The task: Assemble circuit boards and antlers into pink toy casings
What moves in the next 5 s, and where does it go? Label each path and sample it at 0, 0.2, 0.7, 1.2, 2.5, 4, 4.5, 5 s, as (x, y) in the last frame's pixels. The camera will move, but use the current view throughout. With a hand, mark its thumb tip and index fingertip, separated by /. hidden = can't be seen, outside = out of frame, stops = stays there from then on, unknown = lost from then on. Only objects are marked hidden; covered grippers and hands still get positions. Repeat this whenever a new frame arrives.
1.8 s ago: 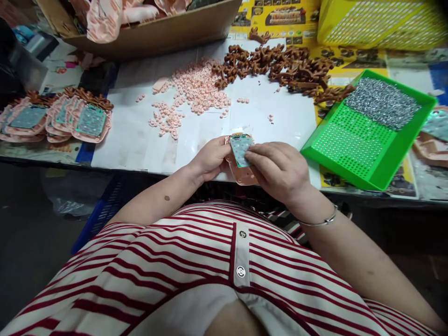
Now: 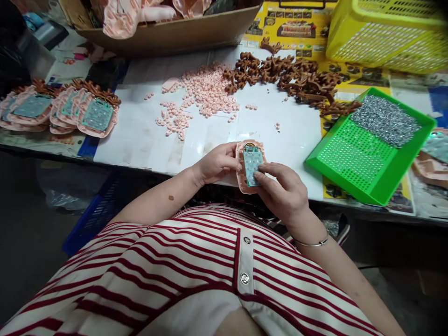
pink toy casing: (250, 168) (250, 167) (248, 168) (263, 155) (261, 158) (315, 184) stops
green circuit board: (253, 165) (253, 167) (250, 169) (263, 157) (261, 158) (315, 184) stops
left hand: (244, 172)/(259, 150) (252, 160)/(261, 150) (256, 160)/(256, 153) (282, 157)/(280, 136) (284, 163)/(276, 144) (345, 191)/(329, 182) stops
right hand: (253, 183)/(253, 177) (251, 184)/(251, 178) (239, 189)/(254, 148) (248, 174)/(276, 137) (261, 168)/(264, 145) unknown

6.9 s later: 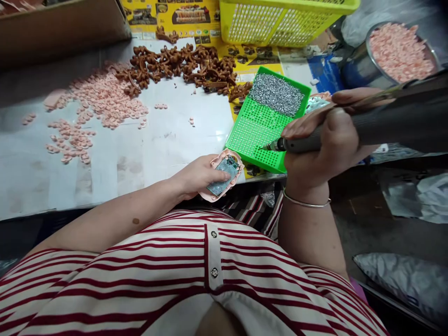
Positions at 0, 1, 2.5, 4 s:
pink toy casing: (223, 175) (213, 170) (198, 156) (120, 141)
green circuit board: (223, 176) (213, 170) (198, 156) (121, 140)
electric screwdriver: (364, 123) hidden (262, 178) hidden
left hand: (235, 180)/(236, 173) (228, 169)/(228, 156) (210, 155)/(209, 144) (119, 133)/(125, 123)

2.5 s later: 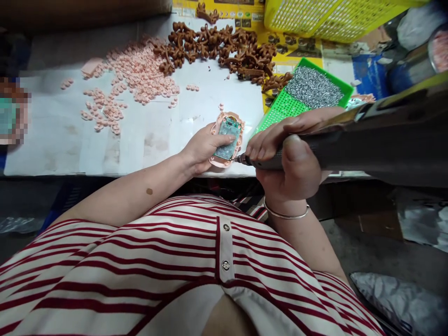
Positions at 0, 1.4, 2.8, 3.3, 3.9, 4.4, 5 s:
pink toy casing: (227, 140) (111, 102) (117, 102) (121, 103) (120, 109) (127, 112) (130, 115)
green circuit board: (227, 140) (84, 95) (97, 92) (102, 93) (99, 100) (109, 105) (116, 108)
brown toy antler: hidden hidden (188, 78) (180, 79) (173, 89) (180, 96) (180, 105)
left hand: (241, 140)/(240, 130) (156, 104)/(160, 96) (167, 117)/(174, 110) (167, 118)/(176, 110) (164, 121)/(173, 114) (166, 127)/(175, 121) (171, 131)/(179, 123)
right hand: (278, 146)/(285, 137) (171, 73)/(168, 63) (184, 89)/(192, 82) (176, 94)/(186, 84) (172, 101)/(179, 89) (173, 86)/(190, 93) (170, 93)/(188, 95)

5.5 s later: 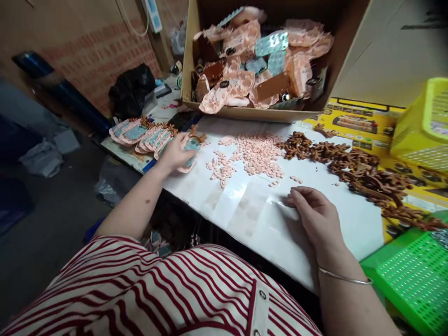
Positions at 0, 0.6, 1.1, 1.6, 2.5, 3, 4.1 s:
pink toy casing: (188, 153) (176, 149) stops
green circuit board: (190, 150) (180, 149) stops
brown toy antler: (199, 139) (187, 139) stops
pink toy casing: (218, 97) (218, 97) (225, 83) (225, 43) (185, 4) (228, 151) (280, 213)
left hand: (196, 153)/(193, 139) (199, 121)/(189, 105) (229, 103)/(215, 76) (232, 52)/(224, 45) (191, 13)/outside (231, 174)/(237, 138) (286, 216)/(294, 218)
right hand: (292, 191)/(292, 192) (294, 187)/(288, 192) (293, 189)/(291, 191) (295, 188)/(291, 191) (291, 177)/(290, 184) (265, 153)/(226, 163) (319, 195)/(281, 205)

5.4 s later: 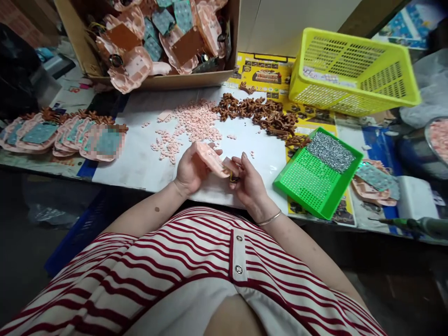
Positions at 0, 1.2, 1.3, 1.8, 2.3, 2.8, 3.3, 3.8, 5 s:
pink toy casing: (211, 160) (212, 167) (211, 169) (231, 190) (230, 188) (230, 187) (230, 191) (230, 192) (219, 180)
green circuit board: (230, 167) (236, 172) (236, 172) (247, 221) (244, 217) (243, 212) (244, 216) (243, 215) (249, 191)
small round black speaker: (234, 178) (243, 189) (243, 188) (250, 194) (241, 181) (242, 177) (241, 179) (240, 178) (220, 166)
left hand: (197, 140)/(213, 145) (212, 148)/(219, 149) (212, 149)/(220, 151) (233, 174)/(250, 171) (234, 163)/(245, 176) (236, 167)/(244, 173) (237, 171)/(244, 178) (241, 175)/(245, 178) (226, 172)/(224, 165)
right hand: (240, 150)/(232, 159) (238, 193)/(239, 181) (241, 192)/(242, 177) (251, 197)/(261, 170) (244, 185)/(243, 181) (246, 182)/(245, 176) (246, 184)/(241, 178) (245, 185)/(238, 177) (247, 197)/(245, 180)

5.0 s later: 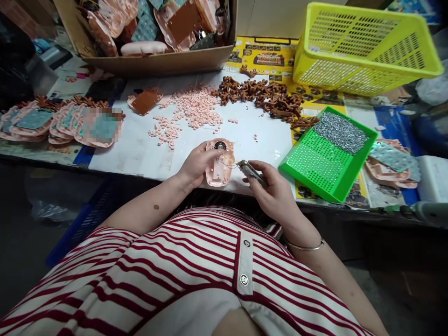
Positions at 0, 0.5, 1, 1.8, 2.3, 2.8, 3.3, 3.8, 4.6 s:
pink toy casing: (219, 162) (224, 178) (226, 181) (227, 180) (227, 178) stops
green circuit board: (252, 173) (260, 158) (256, 158) (247, 154) (235, 176) (232, 175) (231, 176) (230, 176) (227, 178)
small round black speaker: (220, 147) (230, 163) (231, 164) (231, 164) (229, 159) (228, 158) (228, 157) (228, 158) hidden
left hand: (227, 152)/(224, 146) (242, 169)/(240, 166) (235, 171)/(235, 163) (239, 169)/(235, 168) (234, 170)/(239, 164) (234, 170)/(238, 163) (235, 167)/(239, 162) (233, 168)/(234, 165) (233, 170)/(236, 162)
right hand: (249, 179)/(247, 162) (252, 159)/(268, 138) (252, 165)/(261, 144) (250, 155)/(248, 153) (241, 185)/(230, 178) (235, 188)/(227, 182) (234, 188)/(225, 181) (232, 187)/(227, 181) (216, 197)/(227, 160)

